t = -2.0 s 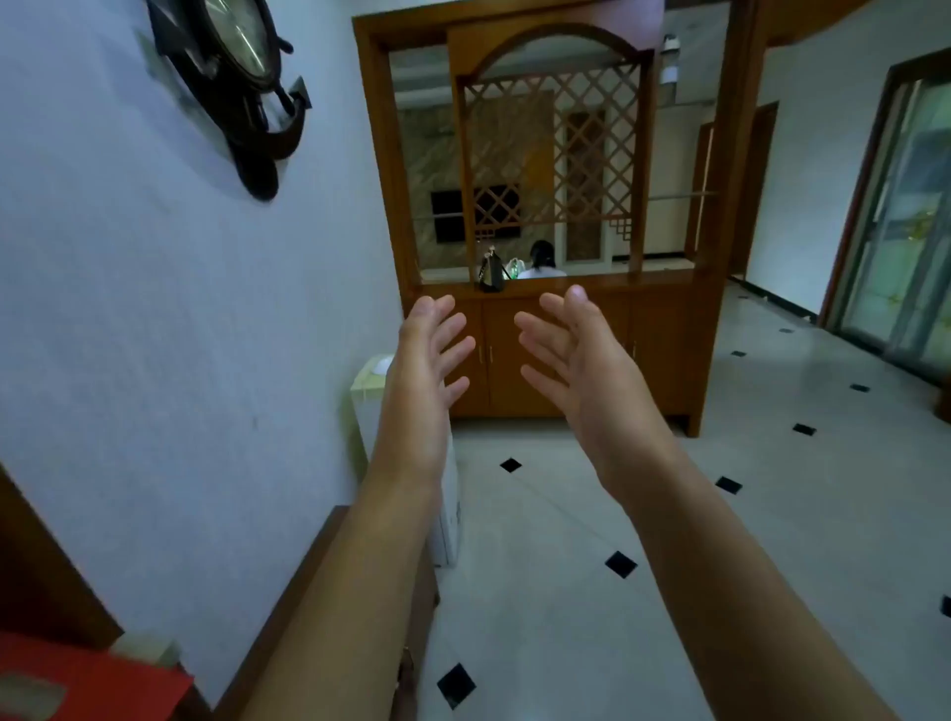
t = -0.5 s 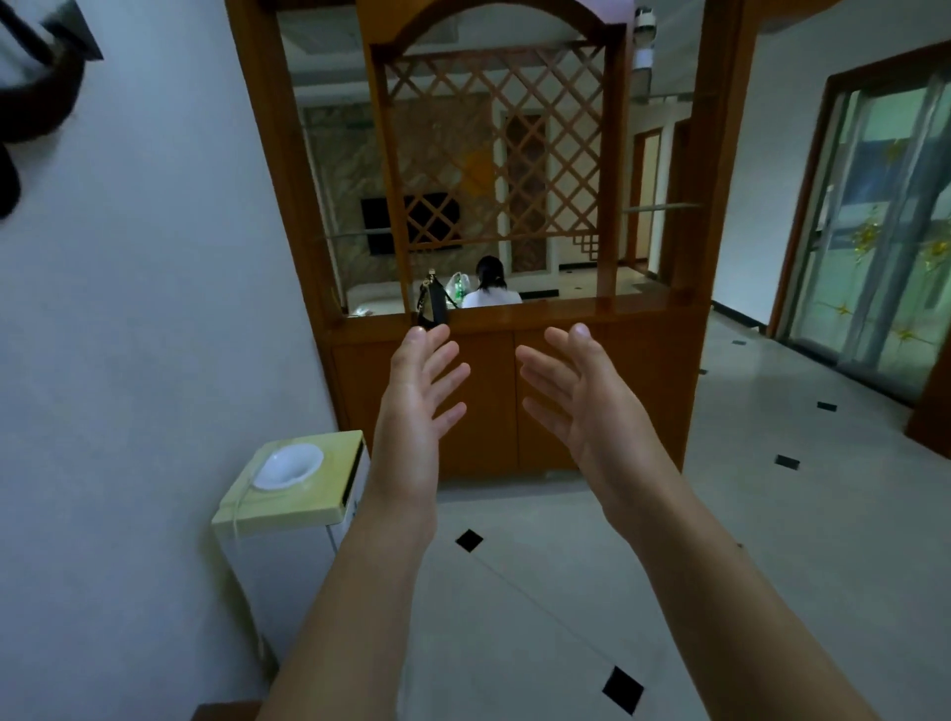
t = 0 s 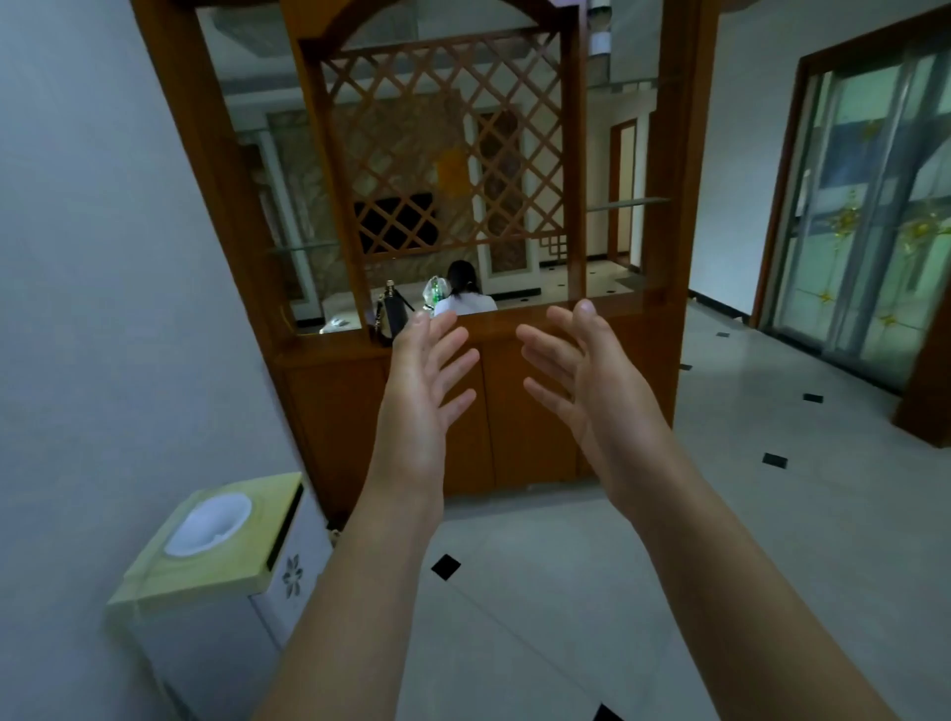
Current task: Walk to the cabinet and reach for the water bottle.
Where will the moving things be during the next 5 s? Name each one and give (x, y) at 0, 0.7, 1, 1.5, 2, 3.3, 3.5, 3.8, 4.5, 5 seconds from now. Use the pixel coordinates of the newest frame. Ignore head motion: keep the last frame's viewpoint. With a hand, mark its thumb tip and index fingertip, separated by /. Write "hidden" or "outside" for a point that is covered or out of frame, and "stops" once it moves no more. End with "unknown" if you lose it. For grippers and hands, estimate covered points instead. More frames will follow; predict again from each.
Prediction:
left hand: (415, 313)/(456, 301) (502, 227)/(528, 222) (518, 228)/(541, 221) (573, 216)/(593, 215) (612, 185)/(628, 186) (663, 171)/(673, 171) (658, 165)/(665, 166) (633, 162)/(634, 165) (608, 149)/(609, 150) (603, 143)/(606, 143)
right hand: (577, 305)/(546, 299) (585, 228)/(573, 228) (590, 220)/(593, 226) (652, 215)/(650, 218) (695, 186)/(683, 188) (704, 168)/(697, 169) (703, 160)/(693, 162) (686, 158)/(675, 161) (650, 144)/(641, 145) (641, 139)/(632, 139)

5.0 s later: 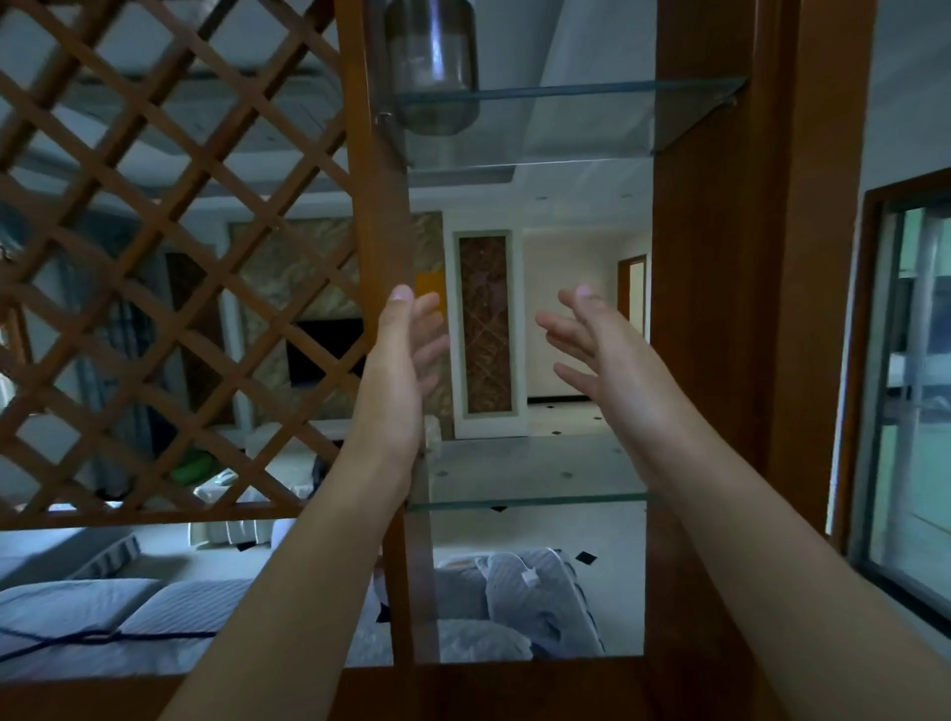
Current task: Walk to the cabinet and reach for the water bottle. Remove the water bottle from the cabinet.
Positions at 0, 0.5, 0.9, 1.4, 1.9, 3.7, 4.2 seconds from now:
translucent water bottle with white lid: (434, 57) (434, 57) (434, 57) (434, 57) (434, 57) outside outside
left hand: (396, 291)/(441, 288) (398, 280)/(437, 282) (381, 240)/(422, 246) (378, 119)/(419, 138) outside/(427, 0) outside outside/(437, 8)
right hand: (578, 285)/(553, 283) (581, 271)/(550, 269) (537, 236)/(510, 240) (514, 109)/(490, 124) outside outside outside

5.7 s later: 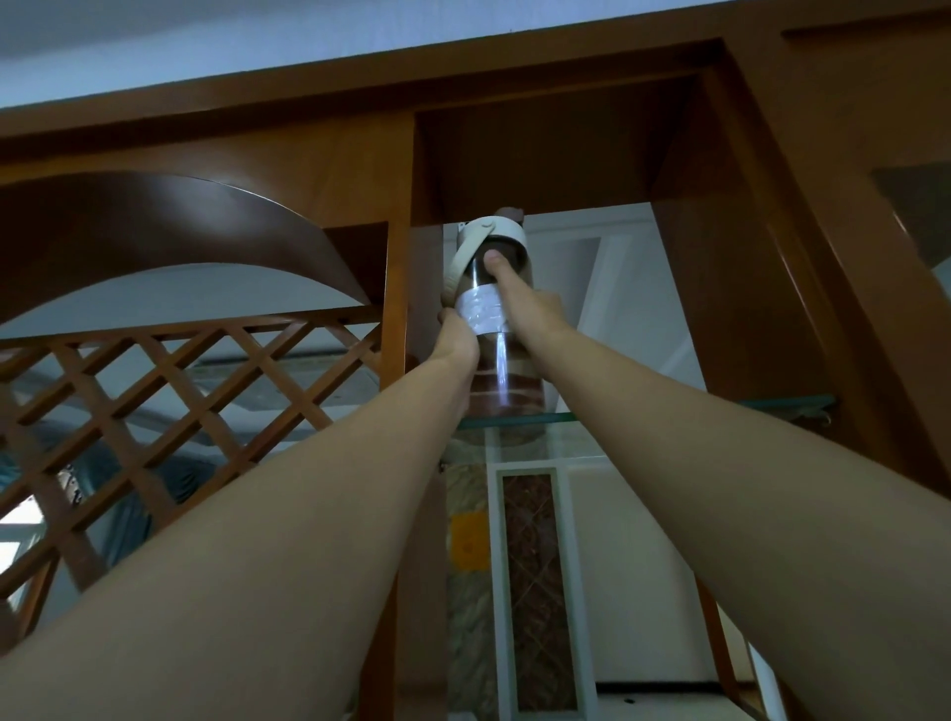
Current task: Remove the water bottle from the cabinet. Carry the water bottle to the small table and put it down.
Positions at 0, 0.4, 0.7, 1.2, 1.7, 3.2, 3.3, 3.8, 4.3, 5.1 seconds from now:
translucent water bottle with white lid: (495, 315) (496, 312) (497, 310) (502, 282) (499, 256) outside outside hidden hidden hidden
right hand: (481, 255)/(491, 298) (485, 249)/(493, 293) (490, 246)/(503, 293) (490, 193)/(505, 256) (483, 144)/(508, 223) outside outside unknown

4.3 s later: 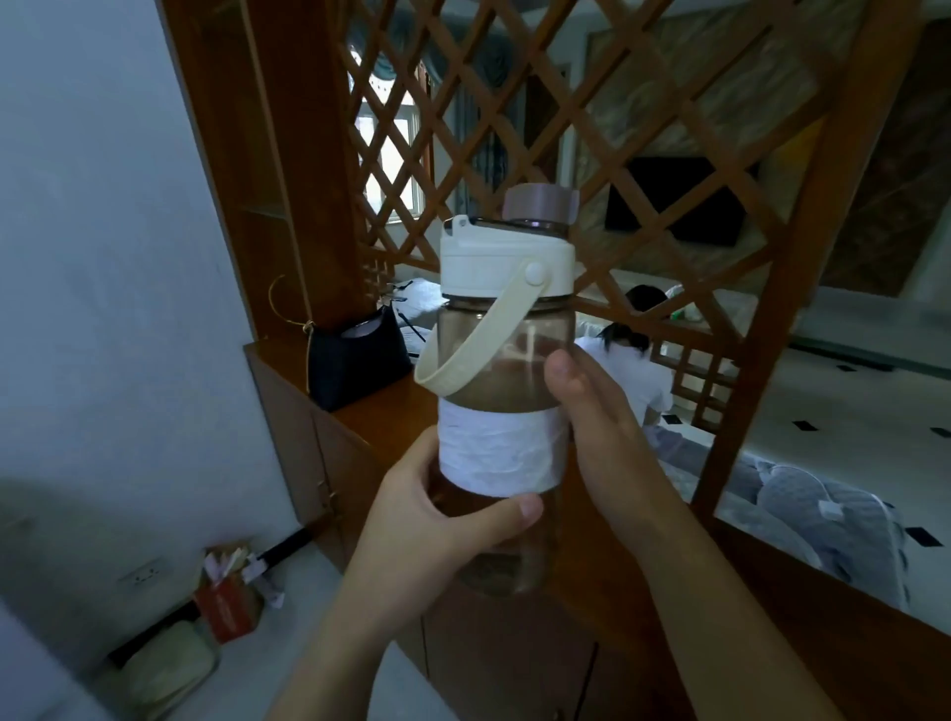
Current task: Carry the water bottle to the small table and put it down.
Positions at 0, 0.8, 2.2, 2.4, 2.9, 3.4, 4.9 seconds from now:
translucent water bottle with white lid: (505, 394) (151, 409) hidden hidden hidden hidden outside
left hand: (533, 511)/(498, 426) (204, 491)/(177, 438) outside unknown
right hand: (543, 357)/(511, 351) (338, 385)/(308, 390) outside outside outside unknown

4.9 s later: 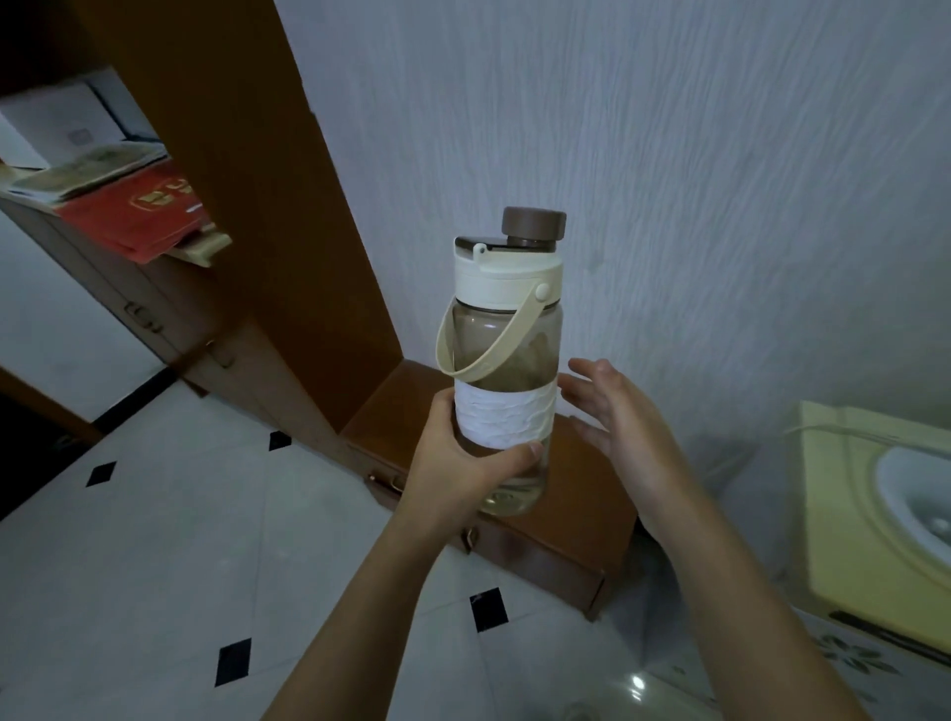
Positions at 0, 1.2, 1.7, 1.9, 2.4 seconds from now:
translucent water bottle with white lid: (507, 367) (579, 427) (588, 427) (590, 435) (585, 449)
left hand: (537, 449)/(488, 385) (591, 470)/(567, 431) (596, 473)/(576, 439) (599, 477)/(580, 443) (595, 488)/(574, 451)
right hand: (589, 363)/(562, 360) (630, 458)/(619, 455) (625, 470)/(616, 464) (627, 475)/(618, 467) (639, 480)/(632, 473)

